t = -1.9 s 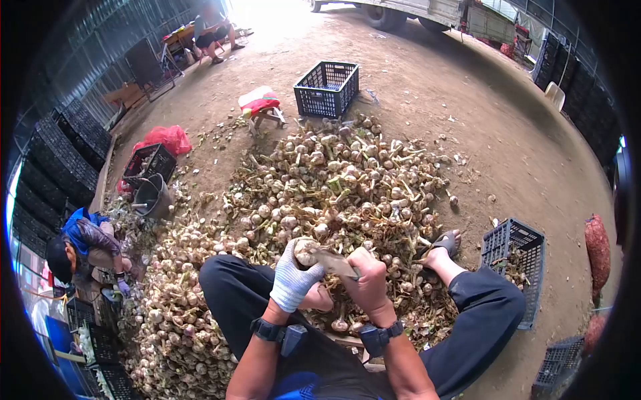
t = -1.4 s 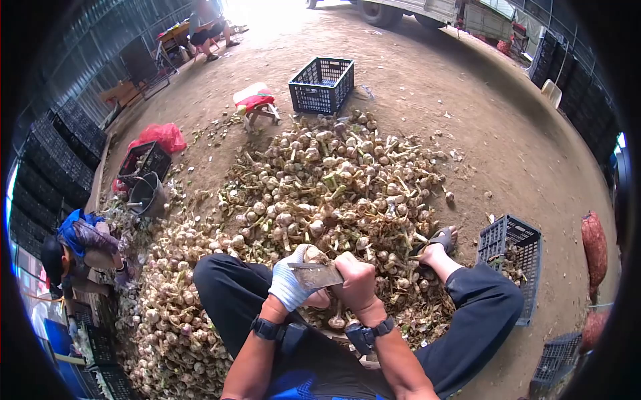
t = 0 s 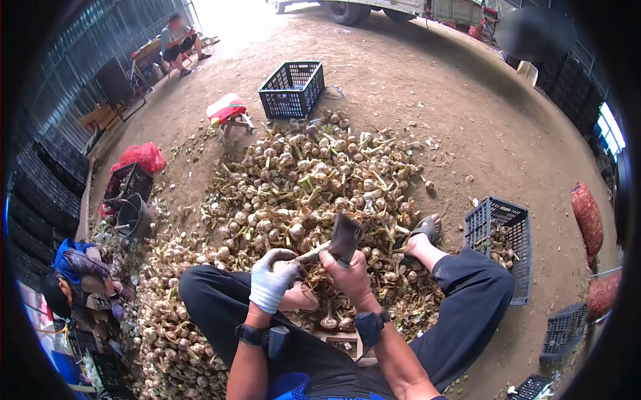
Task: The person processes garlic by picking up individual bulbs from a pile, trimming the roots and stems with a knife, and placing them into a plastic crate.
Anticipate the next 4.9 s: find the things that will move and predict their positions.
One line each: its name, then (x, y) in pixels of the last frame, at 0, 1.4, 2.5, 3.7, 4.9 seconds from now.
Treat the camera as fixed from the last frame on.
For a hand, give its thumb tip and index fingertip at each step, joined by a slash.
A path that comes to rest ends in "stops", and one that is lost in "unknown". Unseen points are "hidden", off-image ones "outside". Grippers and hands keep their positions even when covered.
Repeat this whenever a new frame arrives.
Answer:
cleaver knife: (346, 239) (348, 239) (287, 276) (340, 240) (313, 272)
garlic bulb: hidden (340, 243) (278, 258) (289, 260) (286, 269)
left hand: (296, 266)/(292, 256) (197, 254)/(216, 236) (296, 276)/(286, 253) (305, 266)/(292, 247) (295, 268)/(298, 263)
right hand: (323, 256)/(323, 259) (346, 245)/(350, 247) (302, 271)/(311, 267) (322, 257)/(323, 266) (311, 271)/(322, 268)

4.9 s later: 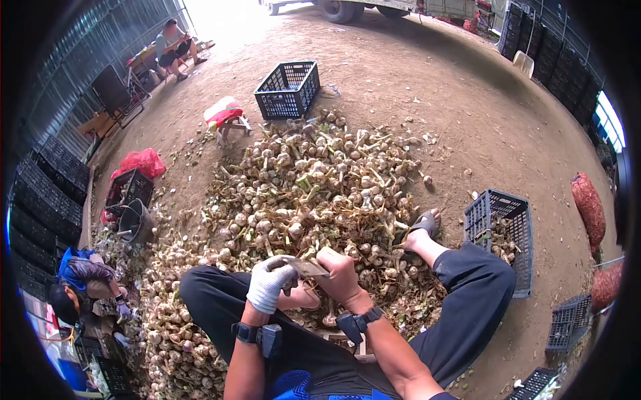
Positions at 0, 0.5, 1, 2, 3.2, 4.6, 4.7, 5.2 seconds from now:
cleaver knife: (311, 269) (358, 252) (354, 251) (299, 255) (298, 276) (338, 233) (328, 235) (343, 225)
garlic bulb: (283, 267) (154, 265) hidden hidden hidden hidden hidden hidden
garlic bulb: hidden hidden hidden (295, 246) (285, 259) (298, 261) (300, 258) (279, 264)
left hand: (293, 266)/(296, 261) (140, 282)/(154, 242) (171, 267)/(190, 237) (296, 267)/(297, 251) (305, 284)/(290, 255) (320, 276)/(293, 243) (318, 273)/(293, 241) (296, 271)/(277, 241)
right hand: (309, 268)/(319, 265) (356, 260)/(363, 260) (351, 261)/(359, 259) (303, 265)/(317, 257) (309, 268)/(316, 265) (326, 256)/(329, 260) (314, 258)/(311, 261) (318, 254)/(316, 256)

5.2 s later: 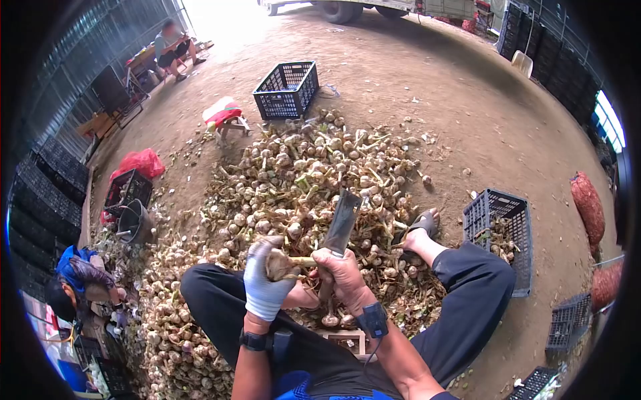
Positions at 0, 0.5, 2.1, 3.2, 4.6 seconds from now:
cleaver knife: (342, 224) (351, 217) (365, 239) (385, 207) (289, 276)
garlic bulb: hidden hidden hidden (351, 239) (284, 254)
left hand: (295, 271)/(276, 240) (292, 269)/(291, 256) (124, 283)/(132, 242) (305, 264)/(306, 253) (305, 277)/(281, 241)
right hand: (316, 254)/(315, 256) (325, 245)/(324, 247) (368, 252)/(377, 252) (367, 227)/(370, 229) (308, 266)/(315, 261)

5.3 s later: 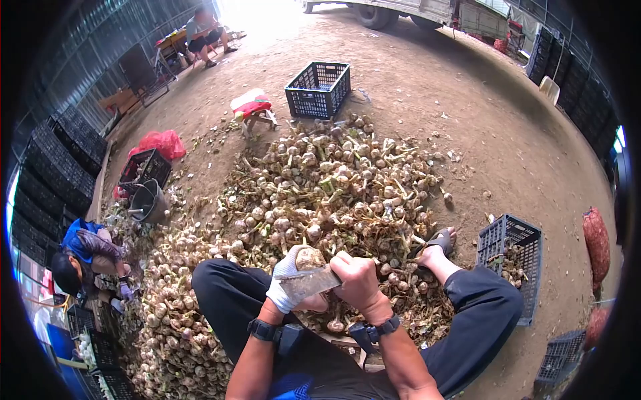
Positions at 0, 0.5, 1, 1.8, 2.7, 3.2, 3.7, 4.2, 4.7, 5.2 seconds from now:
cleaver knife: (311, 284) (347, 246) (316, 287) (361, 264) (323, 279) (360, 246) (341, 259) (323, 294) (326, 291) (362, 248)
garlic bulb: (309, 260) (327, 289) (311, 265) (317, 268) (313, 265) (316, 270) (312, 272) (311, 274) (313, 280) (324, 284)
left hand: (322, 285)/(312, 251) (343, 300)/(331, 273) (321, 277)/(313, 256) (338, 280)/(319, 256) (334, 293)/(315, 258) (334, 287)/(324, 257) (325, 285)/(318, 259) (329, 302)/(324, 270) (327, 305)/(328, 286) (336, 305)/(340, 283)
right hand: (330, 274)/(338, 270) (357, 256)/(364, 256) (332, 279)/(339, 274) (356, 262)/(360, 266) (334, 274)/(341, 272) (355, 258)/(359, 265) (343, 269)/(355, 267) (337, 287)/(344, 278) (336, 286)/(344, 278) (349, 263)/(349, 268)

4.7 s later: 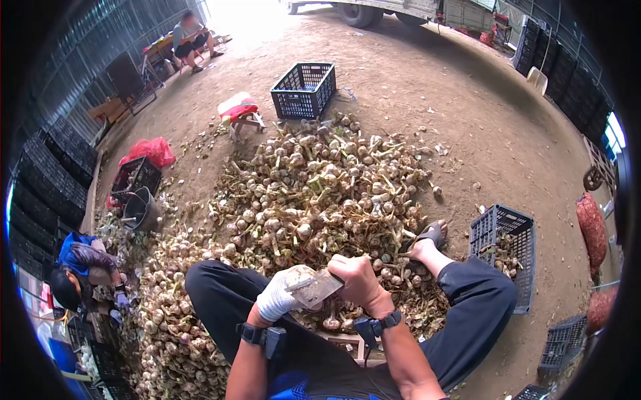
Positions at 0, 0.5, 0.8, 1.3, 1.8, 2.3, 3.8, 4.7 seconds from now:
cleaver knife: (317, 288) (351, 244) (335, 244) (357, 235) (366, 228) (368, 227) (381, 249) (344, 260)
garlic bulb: (302, 277) (314, 280) (300, 266) (297, 263) (312, 269) (315, 270) (178, 263) hidden
left hand: (318, 301)/(318, 283) (327, 301)/(330, 279) (307, 275)/(305, 253) (310, 271)/(297, 243) (324, 273)/(323, 262) (324, 271)/(322, 262) (165, 260)/(172, 239) (173, 262)/(194, 237)
right hand: (326, 282)/(334, 274) (339, 259)/(339, 265) (317, 269)/(318, 278) (331, 260)/(330, 259) (336, 253)/(339, 258) (341, 250)/(342, 260) (371, 265)/(373, 267) (339, 271)/(353, 273)

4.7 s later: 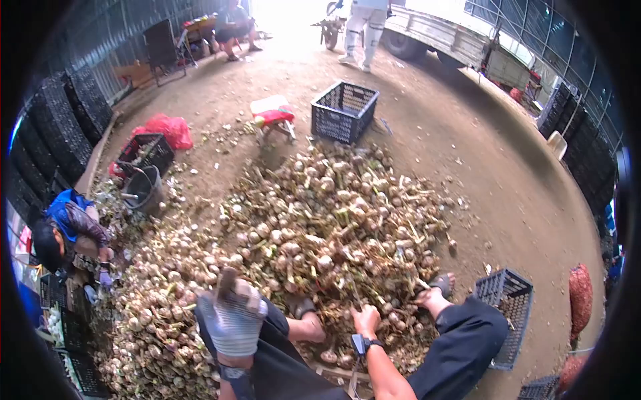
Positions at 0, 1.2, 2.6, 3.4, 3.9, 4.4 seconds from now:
cleaver knife: (357, 298) (372, 282) (344, 314) (407, 288) (368, 314) (361, 310)
garlic bulb: hidden (328, 301) (343, 307) (346, 309) (333, 308) hidden
left hand: (200, 293)/(230, 268) (339, 313)/(327, 284) (352, 326)/(346, 308) (356, 318)/(355, 293) (344, 311)/(341, 300) (247, 302)/(260, 287)
right hand: (349, 308)/(362, 312) (346, 303)/(344, 310) (359, 311)/(364, 311) (374, 307)/(369, 308) (362, 313)/(365, 312) (358, 318)/(360, 319)

